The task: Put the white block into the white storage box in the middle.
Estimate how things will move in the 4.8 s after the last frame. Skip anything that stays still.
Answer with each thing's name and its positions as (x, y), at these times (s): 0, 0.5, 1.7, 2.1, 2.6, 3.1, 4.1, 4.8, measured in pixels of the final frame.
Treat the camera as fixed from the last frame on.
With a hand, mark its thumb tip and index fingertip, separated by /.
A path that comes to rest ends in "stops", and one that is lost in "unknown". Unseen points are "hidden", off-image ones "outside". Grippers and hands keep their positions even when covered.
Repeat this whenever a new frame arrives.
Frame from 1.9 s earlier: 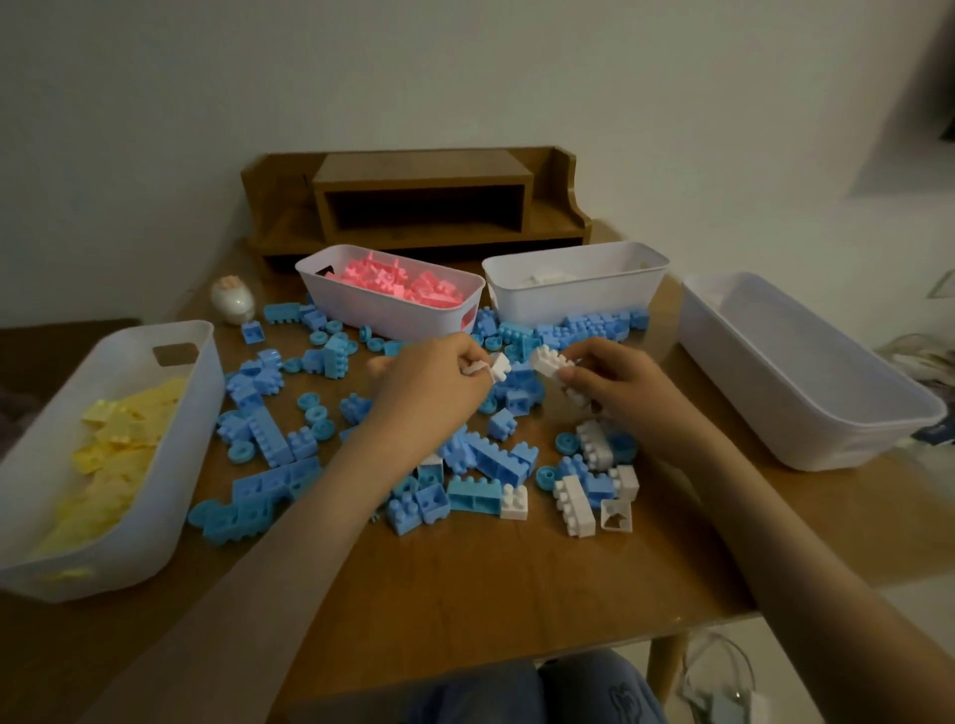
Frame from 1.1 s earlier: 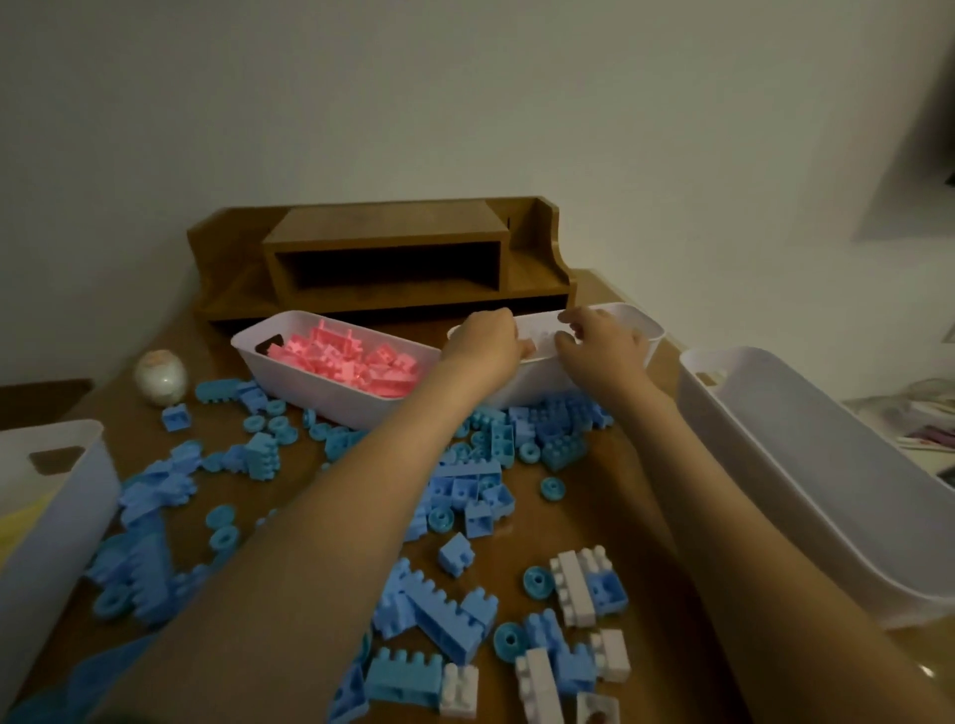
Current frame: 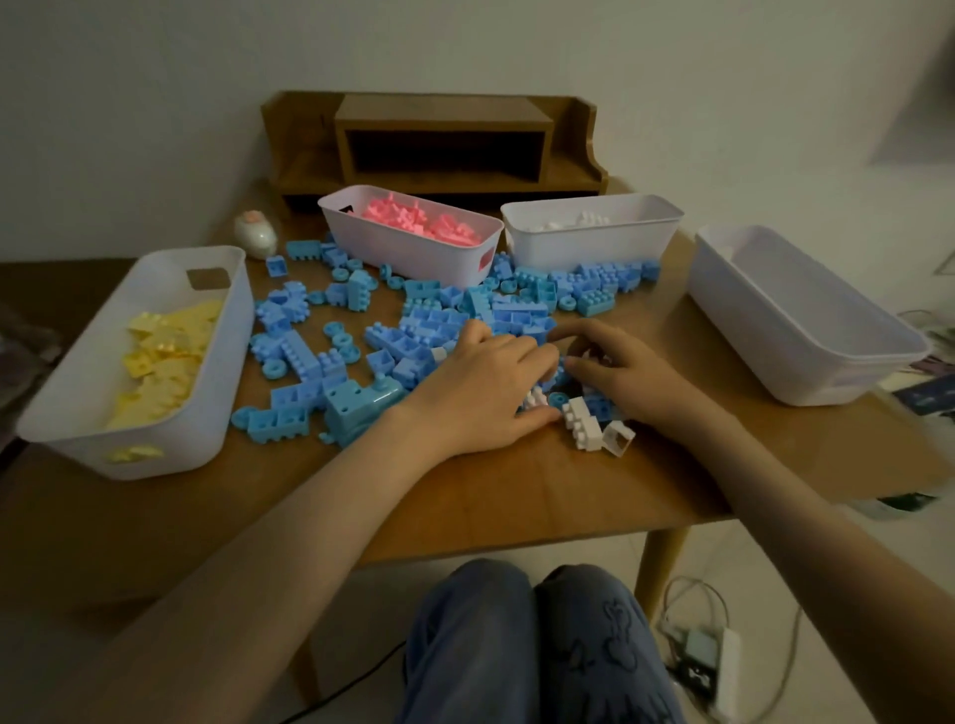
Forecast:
long white block: (599, 380) (599, 380) hidden (580, 361) (584, 334) (573, 326) hidden hidden
studded white block: (577, 413) (577, 413) hidden hidden (572, 412) (554, 340) hidden hidden
left hand: (567, 405)/(548, 374) (548, 394)/(547, 383) (591, 438)/(601, 407) (587, 433)/(574, 415) (561, 403)/(559, 392) (543, 325)/(540, 333) (563, 211)/(559, 193) (654, 444)/(627, 357)
right hand: (560, 357)/(543, 335) (609, 314)/(581, 330) (563, 378)/(548, 369) (584, 342)/(563, 335) (590, 340)/(577, 327) (583, 331)/(573, 317) (581, 196)/(563, 193) (624, 368)/(600, 360)

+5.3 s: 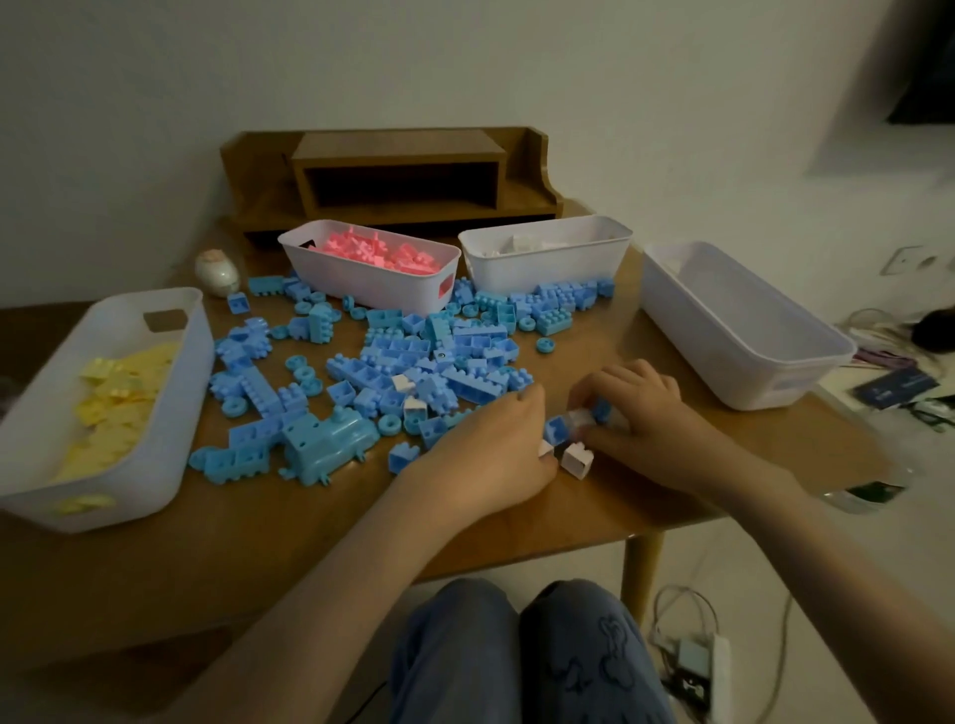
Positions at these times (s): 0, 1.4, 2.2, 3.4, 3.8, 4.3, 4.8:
white storage box with pink blocks: (369, 267) (369, 267) (369, 267) (369, 267) (369, 267) (373, 259) (371, 246)
small white block: (415, 406) (415, 406) (425, 389) hidden hidden hidden hidden
left hand: (559, 445)/(551, 421) (399, 369)/(397, 363) (417, 380)/(407, 384) (527, 232)/(515, 208) (474, 245)/(491, 200) (395, 267)/(385, 262) (409, 306)/(433, 236)
right hand: (562, 426)/(562, 410) (412, 390)/(404, 399) (426, 379)/(413, 372) (547, 226)/(544, 214) (503, 236)/(506, 199) (457, 248)/(448, 242) (430, 312)/(428, 299)

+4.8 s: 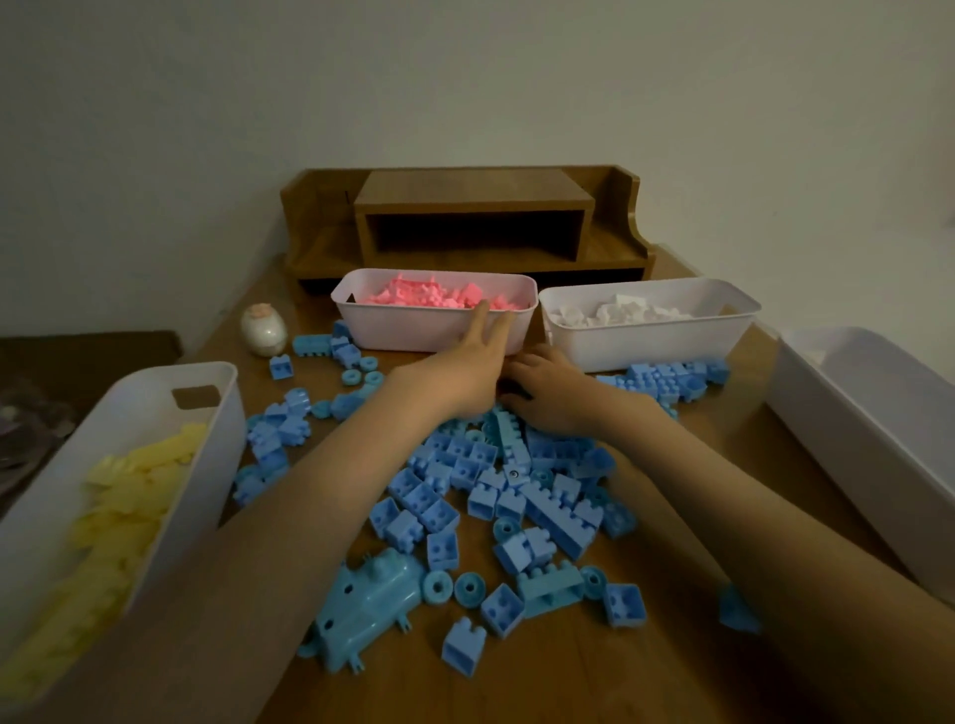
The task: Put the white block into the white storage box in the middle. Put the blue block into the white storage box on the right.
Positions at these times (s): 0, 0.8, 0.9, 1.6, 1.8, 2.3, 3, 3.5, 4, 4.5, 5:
white storage box with handle slots: (874, 433) (874, 433) (874, 433) (871, 419) (879, 385) (898, 386) (875, 302) (711, 377) (717, 371) (779, 438) (807, 426)
left hand: (474, 384)/(508, 302) (586, 426)/(583, 362) (640, 424)/(632, 400) (818, 423)/(800, 339) (848, 383)/(812, 310) (862, 383)/(841, 311) (696, 327)/(683, 297) (633, 385)/(618, 359) (614, 372)/(651, 366) (815, 496)/(799, 515) (768, 521)/(734, 467)
right hand: (497, 391)/(495, 371) (709, 387)/(711, 334) (802, 387)/(819, 350) (855, 411)/(883, 462) (870, 390)/(846, 417) (901, 377)/(863, 409) outside (840, 400)/(806, 376) (899, 458)/outside (859, 429)/(851, 424) (942, 464)/(914, 436)

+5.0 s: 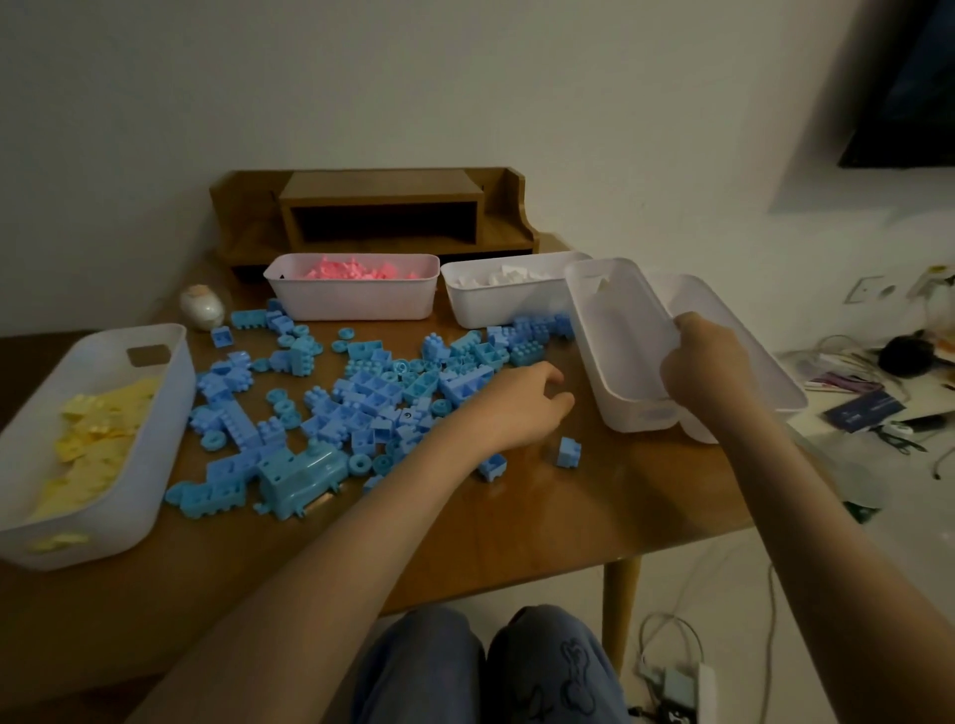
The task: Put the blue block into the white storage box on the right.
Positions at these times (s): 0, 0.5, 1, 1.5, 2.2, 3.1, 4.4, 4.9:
white storage box with handle slots: (624, 343) (638, 358) (614, 366) (637, 369) (645, 368) stops
bunch of blue blocks: hidden hidden hidden hidden hidden (458, 387) (512, 348) (525, 325)
left hand: (575, 389)/(565, 365) (605, 415)/(580, 380) (586, 398)/(575, 358) (616, 353)/(605, 327) (511, 465)/(502, 438) (417, 430)/(420, 416) (475, 366)/(471, 361) (472, 355)/(462, 351)
right hand: (681, 348)/(673, 336) (686, 355)/(681, 343) (666, 360)/(655, 341) (662, 354)/(675, 331) (525, 442)/(514, 409) (474, 394)/(479, 394) (507, 355)/(508, 339) (507, 330)/(518, 323)

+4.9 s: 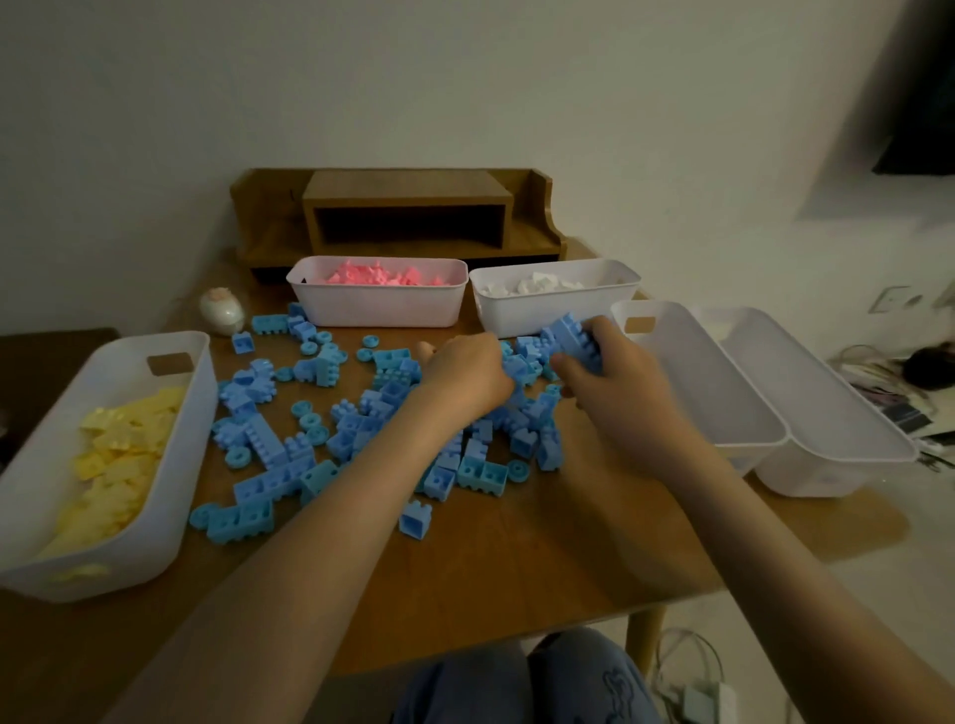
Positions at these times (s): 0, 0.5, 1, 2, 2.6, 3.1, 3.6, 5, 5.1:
bunch of blue blocks: (571, 342) (591, 338) (589, 341) (676, 400) stops
left hand: (507, 370)/(496, 364) (528, 317)/(534, 335) (543, 331)/(562, 334) (674, 365)/(673, 333) (277, 438)/(292, 416) (269, 458)/(259, 470) (311, 406)/(277, 360) (306, 375)/(288, 343) (326, 372)/(303, 355)
right hand: (552, 347)/(564, 340) (580, 324)/(564, 346) (561, 353)/(561, 349) (697, 340)/(692, 299) (331, 469)/(298, 421) (319, 419)/(336, 415) (372, 379)/(332, 378) (417, 357)/(410, 348) (413, 363)/(403, 348)

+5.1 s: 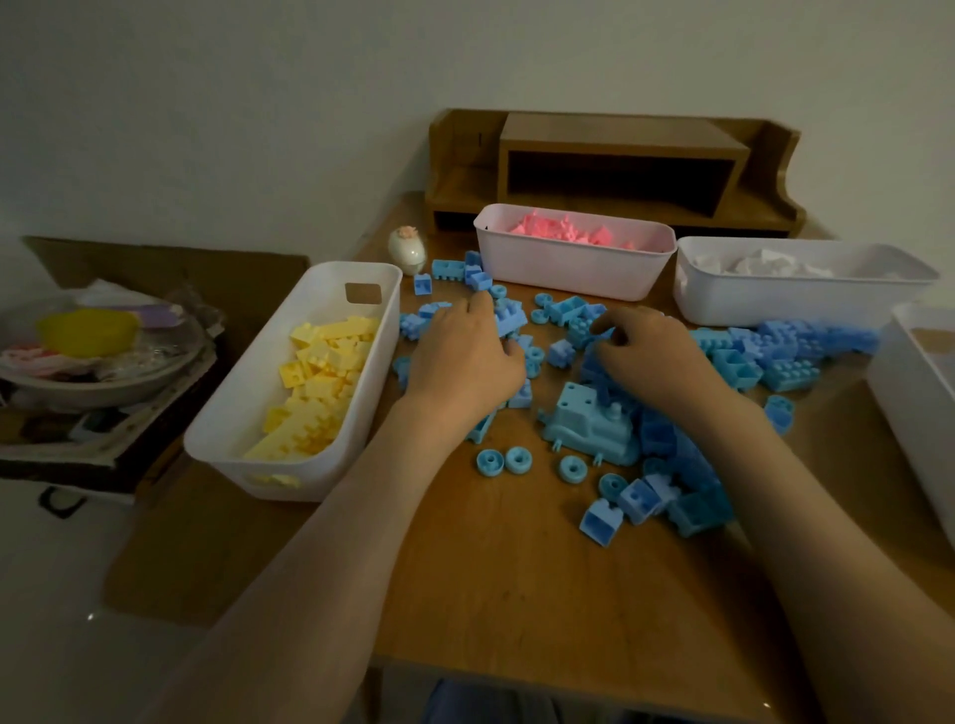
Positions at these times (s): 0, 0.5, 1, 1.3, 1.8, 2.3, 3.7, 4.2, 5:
long blue block: (507, 316) (525, 327) (532, 326) (527, 319) (518, 300) (538, 294) hidden hidden hidden
bunch of blue blocks: hidden (606, 348) (581, 351) (587, 342) (569, 319) (599, 339) outside outside outside
left hand: (511, 328)/(488, 305) (515, 335)/(506, 326) (521, 334)/(515, 311) (517, 324)/(510, 291) (530, 305)/(516, 283) (592, 298)/(567, 297) outside (745, 373)/(762, 346) (568, 402)/(566, 393)
right hand: (604, 335)/(590, 316) (579, 359)/(594, 333) (559, 356)/(567, 338) (575, 314)/(584, 336) (575, 276)/(554, 314) (572, 325)/(566, 324) outside (885, 362)/(826, 289) (630, 361)/(636, 343)

